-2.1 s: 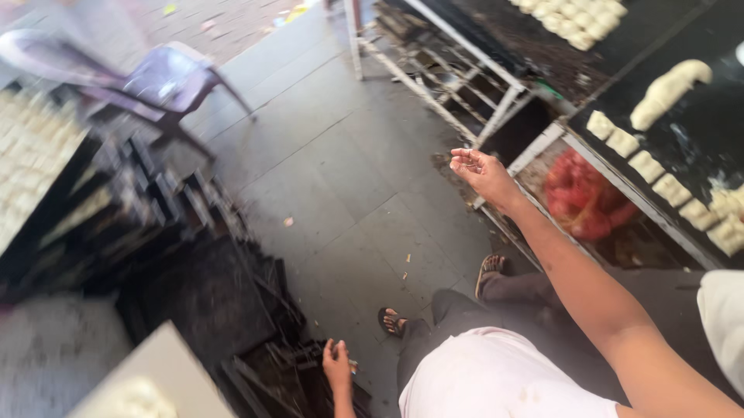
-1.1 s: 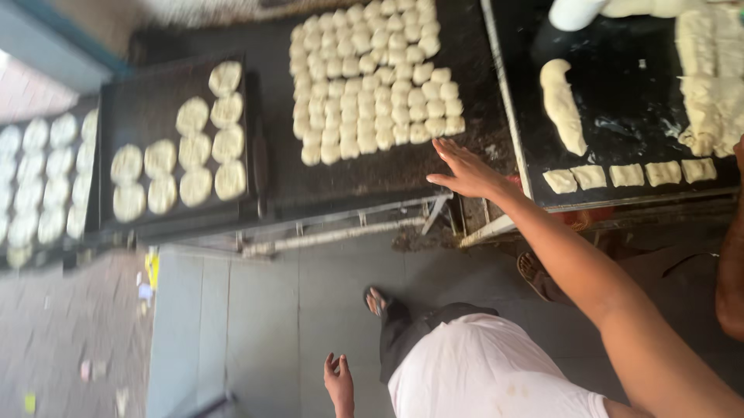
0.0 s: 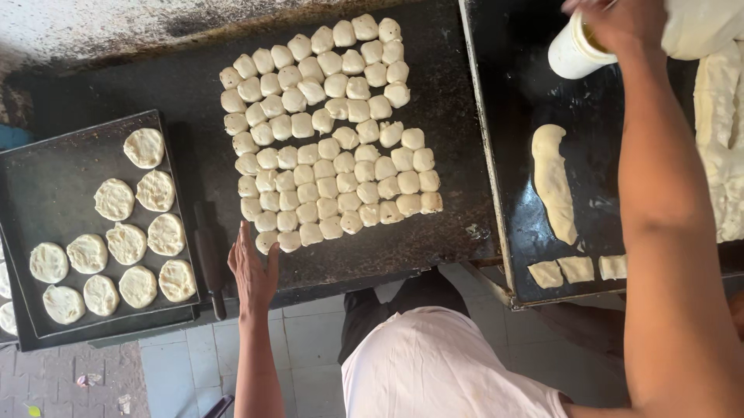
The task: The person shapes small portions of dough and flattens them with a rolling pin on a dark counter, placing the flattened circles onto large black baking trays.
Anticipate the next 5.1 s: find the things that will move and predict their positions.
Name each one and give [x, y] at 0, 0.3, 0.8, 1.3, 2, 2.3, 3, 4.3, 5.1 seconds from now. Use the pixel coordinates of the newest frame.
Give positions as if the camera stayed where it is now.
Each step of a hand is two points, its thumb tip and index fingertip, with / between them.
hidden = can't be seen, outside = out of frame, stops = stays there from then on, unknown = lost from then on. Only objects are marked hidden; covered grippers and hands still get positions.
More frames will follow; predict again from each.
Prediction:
dark wooden rolling pin: [209, 260] [209, 260] [209, 260] [209, 260] [209, 260] [209, 260] [220, 230] [257, 241] [266, 245]
bunch of dough balls: [343, 203] [343, 203] [343, 203] [338, 200] [288, 148] [306, 111] [305, 104] stops
dough portion: hidden hidden hidden hidden hidden [257, 200] [246, 197] [310, 226] [308, 239]
left hand: [277, 245]/[242, 223] [261, 241]/[227, 223] [240, 234]/[239, 222] [278, 216]/[284, 215] [246, 144]/[237, 122] [256, 140]/[246, 127] [233, 250]/[213, 231] [251, 269]/[243, 248] [260, 267]/[239, 249]
right hand: [577, 30]/[600, 16] [405, 150]/[397, 121] [252, 231]/[249, 196] [435, 175]/[435, 172] [333, 109]/[307, 112] [361, 93]/[367, 100] [247, 203]/[233, 194] [316, 237]/[312, 204] [291, 275]/[298, 235]

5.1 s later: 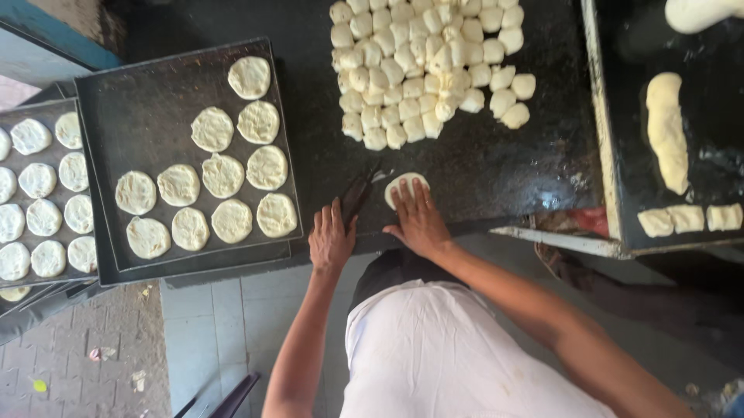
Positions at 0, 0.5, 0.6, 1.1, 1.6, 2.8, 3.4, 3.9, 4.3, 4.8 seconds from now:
dark wooden rolling pin: [352, 200] [413, 182] [414, 186] [415, 159] [411, 170] [307, 189] [339, 171] [360, 173] [367, 183] [409, 148]
dough portion: [407, 190] [406, 185] [404, 187] [401, 182] [397, 183] [208, 78] [204, 72] stops
dough portion: hidden hidden hidden hidden hidden hidden [415, 140] [412, 152] [419, 182] [412, 178]
left hand: [354, 217]/[334, 198] [397, 208]/[388, 180] [398, 216]/[384, 188] [402, 192]/[375, 168] [398, 211]/[377, 176] [367, 210]/[350, 189] [362, 202]/[341, 187] [356, 199]/[332, 188] [361, 205]/[336, 194] [402, 178]/[375, 157]
right hand: [385, 228]/[395, 187] [419, 159]/[415, 153] [424, 177]/[421, 170] [419, 158]/[417, 151] [416, 170]/[417, 166] [235, 104]/[211, 102] [413, 145]/[406, 138] [412, 159]/[401, 149] [399, 233]/[410, 180] [426, 140]/[426, 141]

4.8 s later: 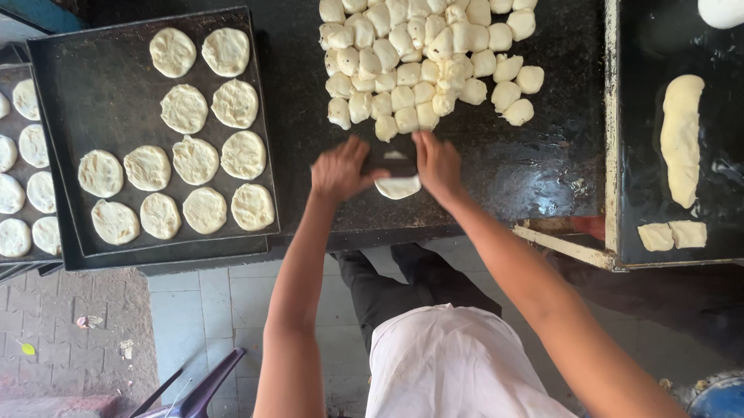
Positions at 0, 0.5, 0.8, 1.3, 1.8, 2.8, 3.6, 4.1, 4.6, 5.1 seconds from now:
dark wooden rolling pin: [386, 165] [330, 177] [330, 178] [354, 176] [374, 173] [334, 161] [375, 160] [328, 160] hidden hidden
dough portion: [398, 178] [390, 172] [380, 190] [129, 114] [151, 107] stops
dough portion: hidden hidden hidden hidden hidden [387, 164] [389, 177] [385, 174] [321, 174] [150, 54]
left hand: [386, 179]/[360, 153] [339, 189]/[311, 177] [337, 195]/[312, 176] [346, 189]/[334, 165] [363, 205]/[358, 184] [339, 180]/[312, 167] [378, 170]/[348, 150] [335, 176]/[309, 169] [349, 188]/[318, 166] [349, 181]/[335, 167]
right hand: [415, 140]/[416, 140] [396, 165]/[403, 148] [362, 187]/[365, 186] [151, 98]/[134, 103] [254, 140]/[262, 137] [396, 177]/[374, 148] [402, 121]/[400, 114] [382, 169]/[386, 157] [298, 162]/[303, 166] [157, 22]/[132, 12]

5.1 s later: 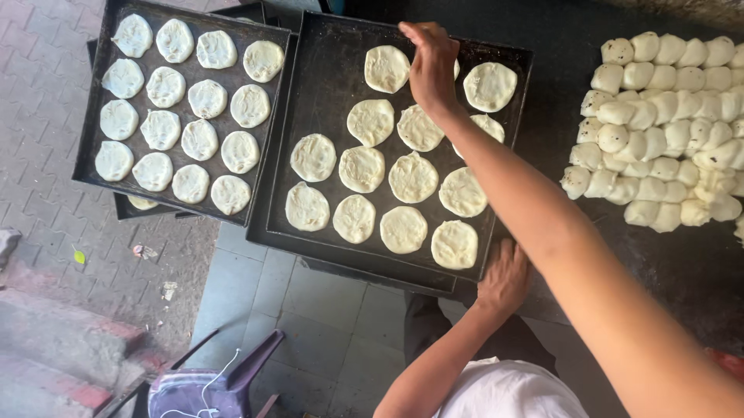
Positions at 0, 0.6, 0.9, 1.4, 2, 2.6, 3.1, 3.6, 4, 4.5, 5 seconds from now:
dark wooden rolling pin: hidden [543, 250] [547, 252] [549, 257] [604, 282] [553, 258] [539, 250] [552, 254] [562, 257] [571, 255] [566, 248]
dough portion: [641, 214] [647, 229] [608, 269] [584, 269] [598, 267] [596, 270] [458, 198] [347, 114] stops
dough portion: hidden hidden [673, 231] [673, 231] [673, 231] [673, 231] [673, 231] [673, 231] [695, 235] [632, 274] [601, 236]
left hand: [531, 265]/[520, 244] [538, 268]/[519, 244] [542, 268]/[525, 245] [540, 272]/[526, 249] [587, 295]/[570, 261] [550, 274]/[534, 250] [539, 267]/[524, 243] [531, 274]/[534, 249] [547, 273]/[536, 248] [563, 272]/[546, 252] [559, 271]/[538, 251]
right hand: [419, 45]/[404, 29] [654, 237]/[669, 222] [642, 287]/[643, 272] [596, 296]/[605, 258] [658, 265]/[655, 258] [640, 259]/[665, 248] [469, 188]/[458, 189] [422, 160]/[415, 154] [689, 247]/[708, 227] [643, 296]/[658, 269] [620, 253]/[612, 233]

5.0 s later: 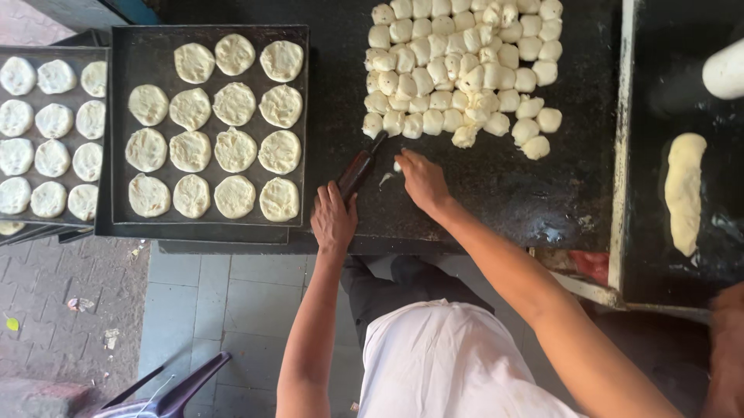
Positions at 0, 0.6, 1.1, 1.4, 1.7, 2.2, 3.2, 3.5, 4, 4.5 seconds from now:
dark wooden rolling pin: [353, 175] [361, 174] [391, 157] [352, 184] [352, 179] [356, 195] [364, 228] [369, 223] [376, 185] [379, 185]
black baking tray: [209, 125] [209, 125] [209, 125] [209, 125] [209, 125] [209, 125] [200, 175] [99, 235] outside [17, 162]
dough portion: [235, 55] [235, 55] [235, 55] [235, 55] [235, 55] [235, 55] [233, 97] [146, 139] outside [16, 97]
dough portion: [189, 108] [189, 108] [189, 108] [189, 108] [189, 108] [189, 108] [183, 146] [77, 190] outside outside
dough portion: [194, 63] [194, 63] [194, 63] [194, 63] [194, 63] [194, 63] [193, 105] [103, 144] outside outside
dough portion: [148, 104] [148, 104] [148, 104] [148, 104] [148, 104] [148, 104] [144, 137] [53, 167] outside outside
dough portion: [402, 165] [399, 185] [399, 182] [400, 187] [398, 194] [145, 60] [138, 112] [50, 142] outside outside
left hand: [354, 195]/[332, 183] [364, 189]/[340, 172] [392, 171]/[370, 145] [360, 200]/[341, 188] [356, 199]/[336, 186] [360, 209]/[354, 188] [223, 239]/[226, 234] [83, 320]/[94, 311] [38, 221]/[17, 243] [92, 223]/[89, 230]
right hand: [406, 171]/[396, 157] [383, 198]/[390, 180] [417, 127]/[417, 126] [404, 165]/[411, 152] [374, 188]/[376, 188] [158, 62]/[134, 55] [368, 222]/[372, 204] [373, 221]/[377, 203] [378, 181]/[388, 174] [382, 176]/[390, 170]

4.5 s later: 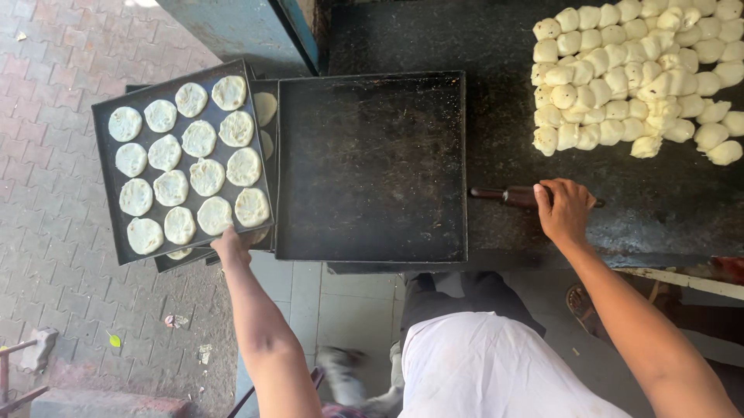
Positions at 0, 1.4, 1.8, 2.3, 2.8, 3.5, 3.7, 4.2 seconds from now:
dark wooden rolling pin: [529, 197] [521, 187] [515, 192] [542, 196] [558, 201] [509, 207] [496, 208] [509, 214]
black baking tray: [183, 160] [275, 143] stops
dough portion: [192, 99] [210, 84] stops
dough portion: [165, 152] hidden [172, 132] stops
dough portion: [160, 115] hidden hidden [172, 97] stops
dough portion: [545, 139] [565, 197] [548, 199] [547, 203] [545, 194] [487, 226] [410, 223] [423, 227]
left hand: [230, 220]/[222, 225] [518, 203]/[506, 179] [511, 208]/[496, 185] [535, 209]/[515, 187] [556, 212]/[542, 179] [490, 229]/[480, 216] [488, 232]/[475, 219] [499, 232]/[488, 212]
right hand: [537, 189]/[542, 184] [581, 204]/[574, 186] [556, 219]/[560, 175] [575, 173]/[575, 170] [595, 176]/[592, 172] [485, 214]/[481, 218] [430, 243]/[429, 242] [470, 209]/[466, 196]

